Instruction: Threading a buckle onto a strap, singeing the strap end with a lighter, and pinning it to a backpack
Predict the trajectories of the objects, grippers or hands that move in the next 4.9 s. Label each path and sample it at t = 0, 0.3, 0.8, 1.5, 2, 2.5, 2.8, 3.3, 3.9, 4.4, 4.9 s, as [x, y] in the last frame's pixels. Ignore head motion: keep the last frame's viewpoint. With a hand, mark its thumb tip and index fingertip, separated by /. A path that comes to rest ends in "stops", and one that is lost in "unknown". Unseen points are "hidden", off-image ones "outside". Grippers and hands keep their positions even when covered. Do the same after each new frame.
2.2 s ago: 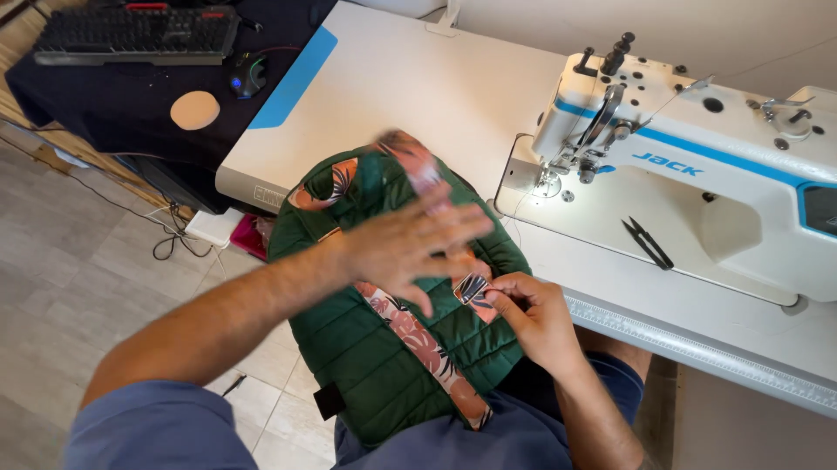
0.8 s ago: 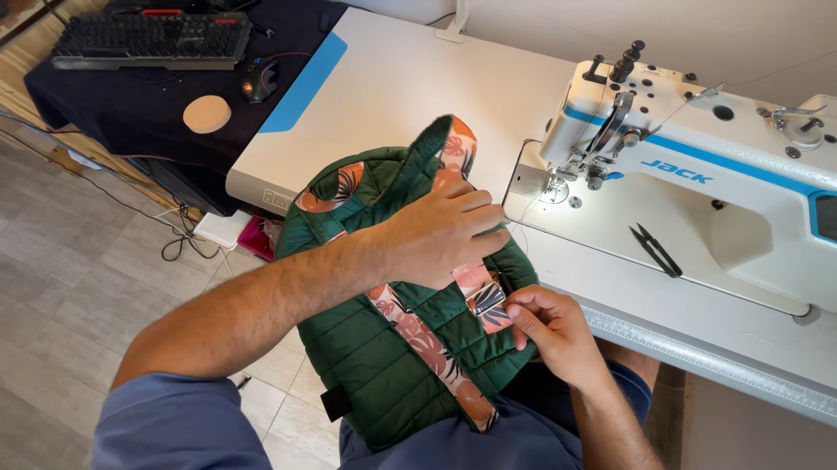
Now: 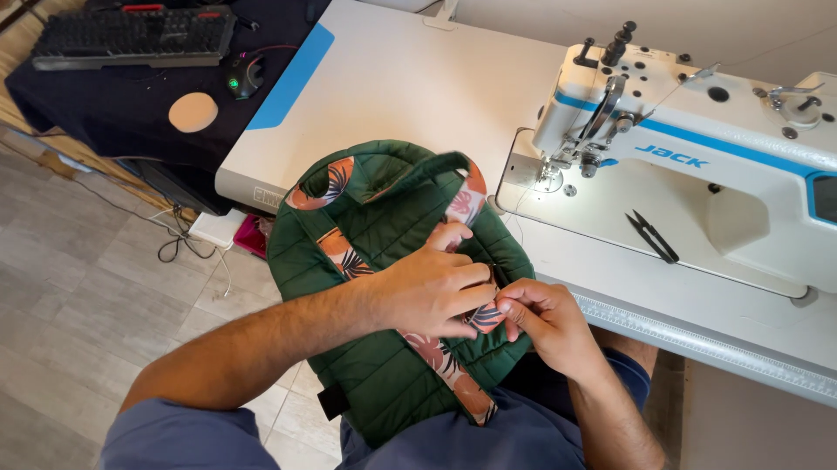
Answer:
floral shoulder strap: [462, 206] [463, 206] [467, 208] [469, 206] [450, 216] [451, 224] [446, 225] [445, 226] [445, 221] [449, 217] [489, 185]
metal slider buckle: [492, 290] [498, 288] [496, 281] [501, 277] [508, 269] [505, 271] [502, 270] [498, 271] [493, 273] [494, 278] [503, 256]
left hand: [482, 329]/[491, 293] [483, 301]/[487, 287] [487, 295]/[480, 298] [493, 284]/[493, 289] [471, 277]/[482, 277] [469, 287]/[483, 284] [471, 285]/[485, 280] [470, 280]/[483, 278] [471, 266]/[480, 269] [479, 267]/[486, 272] [548, 264]/[555, 254]
right hand: [500, 303]/[495, 310] [508, 301]/[502, 311] [506, 305]/[506, 318] [500, 302]/[496, 298] [499, 291]/[505, 282] [491, 310]/[501, 308] [487, 319]/[498, 289] [483, 303]/[493, 288] [479, 295]/[492, 278] [478, 287]/[493, 277] [544, 249]/[556, 234]

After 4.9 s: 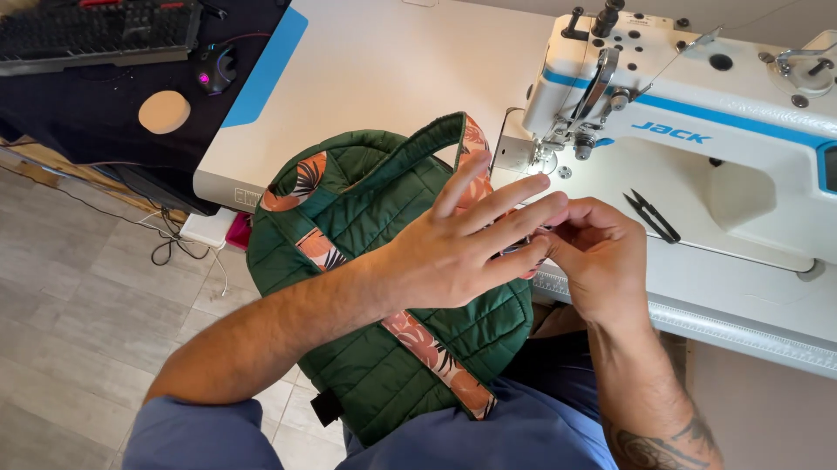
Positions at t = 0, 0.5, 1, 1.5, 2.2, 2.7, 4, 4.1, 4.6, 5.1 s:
floral shoulder strap: [473, 170] [467, 156] [461, 155] [442, 158] stops
metal slider buckle: [492, 245] [500, 221] [483, 225] [468, 238] [455, 236] stops
left hand: [538, 252]/[545, 241] [489, 213]/[487, 224] [482, 230]/[484, 219] [457, 243]/[457, 231] [452, 242]/[453, 230] [454, 242]/[458, 227] [464, 240]/[464, 226] stops
right hand: [535, 234]/[547, 217] [502, 232]/[515, 223] [490, 236]/[507, 228] [475, 246]/[485, 243] [461, 246]/[467, 224] [467, 240]/[467, 235] [480, 231]/[488, 229] [480, 232]/[486, 230] [483, 232]/[482, 240] [481, 237]/[486, 238]

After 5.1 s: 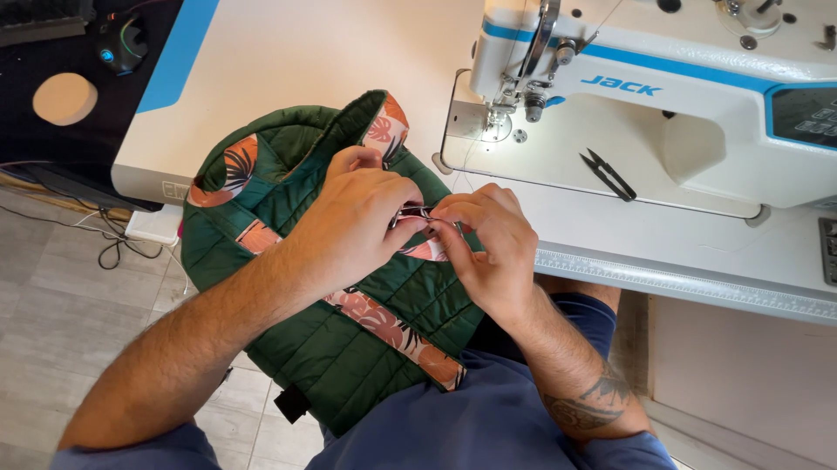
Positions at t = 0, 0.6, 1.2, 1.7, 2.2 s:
floral shoulder strap: [385, 136] [389, 136] [387, 131] [385, 119] [375, 196]
metal slider buckle: [412, 213] [418, 217] [409, 210] [428, 203] [462, 181]
left hand: [422, 221]/[418, 206] [427, 219]/[425, 202] [416, 221]/[417, 210] [436, 241]/[433, 176] [384, 232]/[377, 207]
right hand: [433, 216]/[438, 217] [440, 210]/[449, 208] [430, 224]/[436, 221] [456, 199]/[449, 202] [483, 181]/[481, 188]

